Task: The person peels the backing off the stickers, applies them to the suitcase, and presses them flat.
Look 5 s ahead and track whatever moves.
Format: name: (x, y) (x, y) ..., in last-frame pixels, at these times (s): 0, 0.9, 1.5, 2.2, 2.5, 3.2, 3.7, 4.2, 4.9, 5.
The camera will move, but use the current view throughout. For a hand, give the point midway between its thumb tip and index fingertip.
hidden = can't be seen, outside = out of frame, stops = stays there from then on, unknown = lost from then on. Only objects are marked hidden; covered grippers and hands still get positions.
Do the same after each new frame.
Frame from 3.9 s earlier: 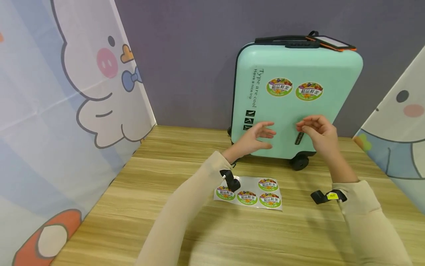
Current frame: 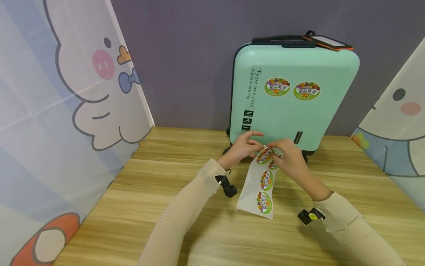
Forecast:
white sticker backing sheet: (259, 183) (263, 182) (267, 180) (262, 178) (262, 177) (258, 178) (257, 177) (251, 179) stops
oval fruit sticker: (264, 202) (271, 202) (277, 193) (270, 195) (271, 195) (264, 198) (262, 197) (249, 200) (239, 202) (239, 203)

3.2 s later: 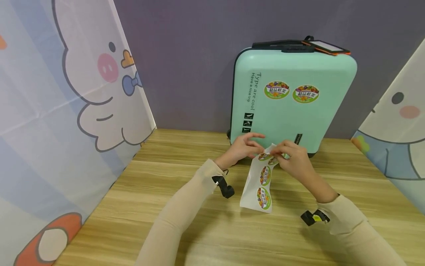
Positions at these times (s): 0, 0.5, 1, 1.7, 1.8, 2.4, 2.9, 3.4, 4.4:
oval fruit sticker: (265, 157) (264, 158) (265, 159) (266, 162) (266, 163) (269, 165) (268, 165) (267, 164) (267, 158)
white sticker backing sheet: (258, 179) (257, 178) (251, 180) (250, 182) (250, 182) (250, 183) (246, 185) (240, 187) (235, 191)
oval fruit sticker: (264, 198) (262, 197) (249, 200) (240, 202) (240, 203) (240, 203) (232, 204) (219, 200) (211, 200)
left hand: (267, 143) (262, 141) (261, 142) (262, 145) (261, 145) (260, 147) (261, 152) (258, 161) (253, 173)

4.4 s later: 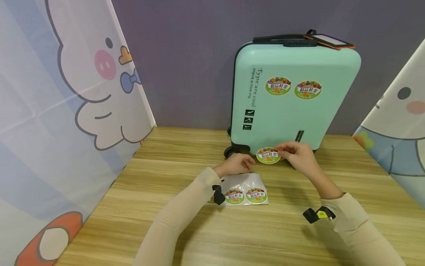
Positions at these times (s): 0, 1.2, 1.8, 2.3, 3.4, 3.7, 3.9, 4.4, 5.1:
oval fruit sticker: (268, 155) (267, 146) (271, 133) (272, 122) (269, 107) stops
left hand: (254, 170) (259, 145) (262, 132) (263, 121) (262, 111) (263, 111) (263, 111) (263, 111) (260, 111)
right hand: (280, 152) (280, 145) (285, 132) (287, 118) (286, 105) (285, 105) (285, 105) (288, 103) (284, 101)

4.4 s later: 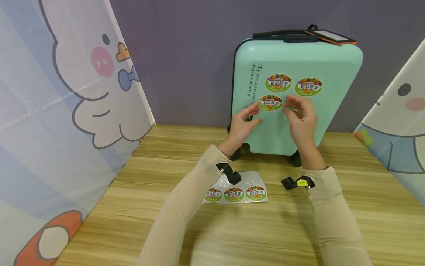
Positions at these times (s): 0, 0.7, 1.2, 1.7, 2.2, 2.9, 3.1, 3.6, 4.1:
left hand: (263, 109) (259, 108) (251, 107) (250, 107) (249, 108) (245, 114) (241, 120) (232, 142) (219, 171)
right hand: (289, 100) (284, 99) (284, 96) (265, 101) (278, 106) (277, 110) (273, 119) (262, 143) (251, 164)

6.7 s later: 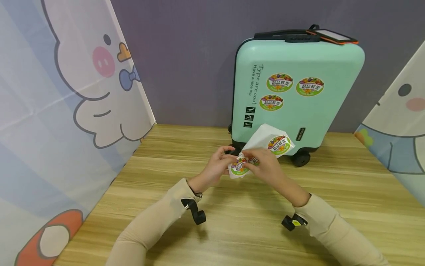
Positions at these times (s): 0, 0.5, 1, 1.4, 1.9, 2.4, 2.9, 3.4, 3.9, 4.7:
left hand: (236, 155) (237, 158) (238, 159) (235, 157) (237, 159) (237, 158) (241, 162) (240, 167) (239, 169) (238, 171)
right hand: (243, 161) (245, 162) (246, 165) (246, 161) (244, 163) (247, 162) (250, 160) (252, 161) (252, 164) (252, 165)

